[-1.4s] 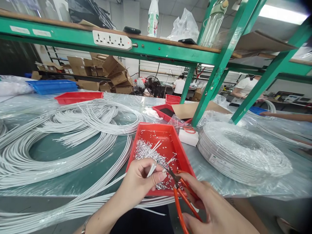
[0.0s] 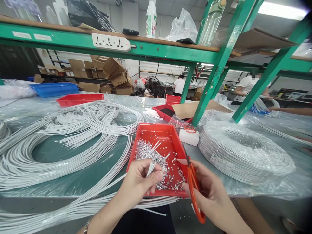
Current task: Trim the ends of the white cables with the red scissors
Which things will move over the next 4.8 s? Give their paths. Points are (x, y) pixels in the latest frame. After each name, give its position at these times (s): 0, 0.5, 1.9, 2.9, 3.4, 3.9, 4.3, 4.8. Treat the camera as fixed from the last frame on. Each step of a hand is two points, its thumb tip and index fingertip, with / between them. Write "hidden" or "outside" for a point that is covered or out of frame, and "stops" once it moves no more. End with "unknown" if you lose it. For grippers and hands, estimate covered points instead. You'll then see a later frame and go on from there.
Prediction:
red scissors: (193, 182) (178, 188) (186, 178) (183, 186) (177, 194) (182, 192) (183, 192) (184, 193)
bundle of white cables: (71, 211) (69, 211) (71, 208) (60, 215) (61, 215) (65, 214) stops
left hand: (165, 172)/(160, 174) (166, 171)/(155, 176) (168, 176)/(164, 184) (159, 168)/(153, 173) (162, 172)/(152, 178) (165, 176)/(158, 179) (161, 173)/(161, 180) (166, 179)/(162, 179)
right hand: (183, 178)/(178, 159) (185, 215)/(174, 178) (165, 178)/(167, 180) (186, 205)/(176, 179) (182, 211)/(171, 183) (188, 206)/(177, 180) (189, 207)/(175, 181) (189, 204)/(179, 180)

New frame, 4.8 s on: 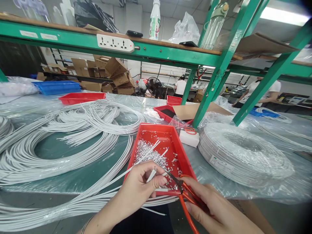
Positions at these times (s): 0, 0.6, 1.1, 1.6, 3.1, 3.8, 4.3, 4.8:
red scissors: (184, 193) (184, 194) (187, 179) (186, 178) hidden (185, 201) (188, 180) (188, 175)
left hand: (167, 178)/(163, 178) (165, 173)/(161, 178) (168, 174)/(164, 181) (170, 179)/(165, 191) (166, 178)/(161, 179) (165, 178)/(164, 190) (165, 185)/(164, 201) (167, 182)/(168, 188)
right hand: (188, 203)/(179, 180) (189, 214)/(176, 181) (165, 178)/(166, 178) (166, 175)/(165, 180) unknown

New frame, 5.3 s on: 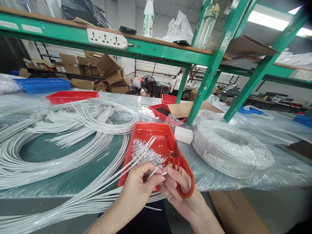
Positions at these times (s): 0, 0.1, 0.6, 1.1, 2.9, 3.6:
red scissors: (180, 169) (178, 168) (179, 173) (184, 168) hidden (186, 179)
bundle of white cables: (62, 215) (62, 216) (116, 182) (127, 177) (58, 216) (64, 217)
right hand: (168, 166)/(174, 182) (167, 165)/(172, 179) (160, 171)/(167, 171) (169, 168)/(172, 172) unknown

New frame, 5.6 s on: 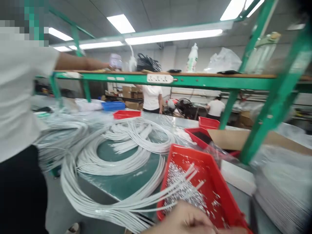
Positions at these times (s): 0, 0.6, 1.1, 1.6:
red scissors: hidden hidden (240, 193) (228, 198)

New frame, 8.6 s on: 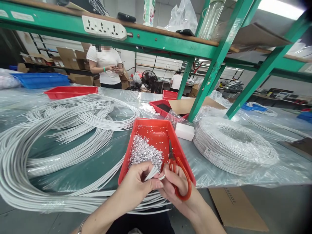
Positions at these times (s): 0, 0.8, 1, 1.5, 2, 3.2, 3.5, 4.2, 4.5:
red scissors: (176, 169) (175, 168) (180, 170) (180, 172) (180, 173) (177, 188) (171, 190) stops
left hand: (166, 180)/(152, 181) (166, 178)/(156, 182) (165, 175)/(155, 181) (164, 177)/(158, 183) (165, 176)/(156, 179) (160, 174)/(154, 176) (160, 175)/(155, 179) (158, 172)/(153, 176) (159, 175)/(155, 180)
right hand: (165, 167)/(171, 185) (165, 167)/(173, 188) (165, 170)/(163, 178) (161, 173)/(162, 179) (164, 171)/(161, 175) (174, 211)/(172, 170) (172, 215)/(169, 177) (174, 217)/(167, 176) (175, 204)/(171, 171)

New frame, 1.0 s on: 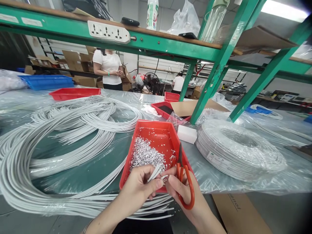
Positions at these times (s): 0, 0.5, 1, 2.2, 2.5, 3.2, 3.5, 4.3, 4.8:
red scissors: (183, 175) (183, 177) (183, 178) (180, 194) (173, 195) (173, 194) (174, 196) (180, 173) (178, 156)
left hand: (168, 180)/(157, 186) (167, 182)/(160, 187) (167, 181)/(159, 184) (162, 179)/(156, 180) (162, 180)/(157, 184) (161, 177)/(156, 180) (162, 180)/(158, 185) (163, 179)/(159, 184) (167, 185)/(166, 197)
right hand: (167, 174)/(165, 183) (164, 178)/(165, 184) (166, 176)/(163, 180) (177, 219)/(175, 175) (175, 223)/(172, 182) (176, 225)/(170, 180) (178, 210)/(173, 176) (164, 179)/(169, 156) (167, 162)/(172, 145)

